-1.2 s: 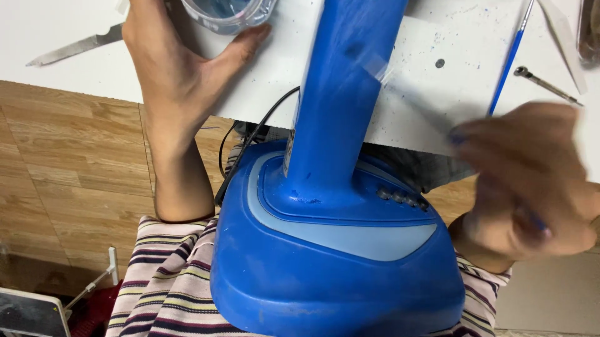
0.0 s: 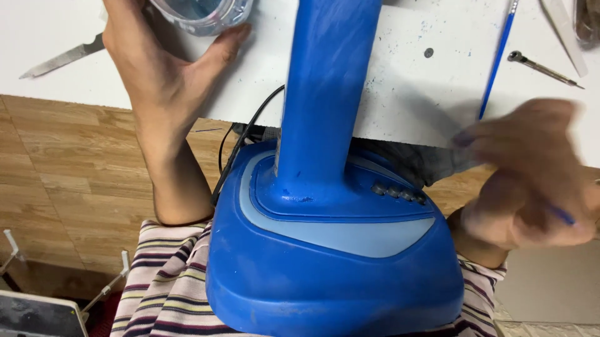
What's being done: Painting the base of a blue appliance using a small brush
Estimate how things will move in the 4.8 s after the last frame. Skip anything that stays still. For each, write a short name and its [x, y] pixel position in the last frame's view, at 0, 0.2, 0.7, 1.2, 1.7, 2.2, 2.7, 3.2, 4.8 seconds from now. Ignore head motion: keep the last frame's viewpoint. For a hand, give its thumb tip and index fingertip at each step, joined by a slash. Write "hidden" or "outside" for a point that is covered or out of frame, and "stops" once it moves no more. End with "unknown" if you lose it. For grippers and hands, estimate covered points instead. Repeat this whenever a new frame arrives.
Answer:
thin blue paintbrush: [466, 142] [471, 161] [467, 179] [468, 179] [467, 189] [461, 200] [462, 204] [463, 200] [459, 215]
right hand: [499, 186]/[480, 190] [512, 200]/[472, 185] [522, 187]/[466, 187] [513, 188]/[474, 183] [500, 210]/[461, 196] [499, 219]/[461, 205] [499, 224]/[460, 208] [499, 224]/[475, 206] [493, 228]/[470, 212]

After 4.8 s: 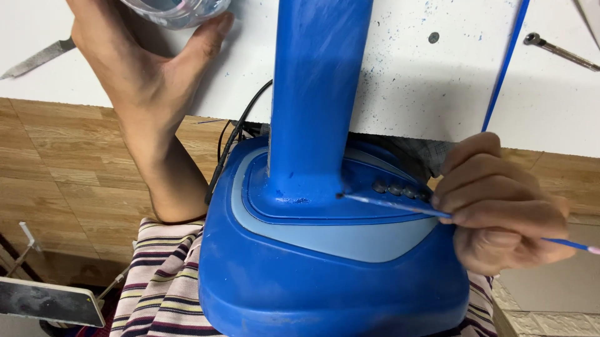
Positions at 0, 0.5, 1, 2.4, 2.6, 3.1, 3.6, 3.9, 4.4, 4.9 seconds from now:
thin blue paintbrush: [464, 220] [448, 228] [458, 174] [475, 162] [481, 162] [490, 144] [480, 164] [480, 160] [468, 160] [476, 125]
right hand: [502, 237]/[476, 215] [478, 249]/[454, 225] [497, 191]/[463, 189] [533, 185]/[475, 173] [552, 180]/[493, 176] [534, 208]/[487, 174] [544, 226]/[492, 182] [546, 214]/[483, 176] [493, 160]/[486, 166] [485, 159]/[467, 160]

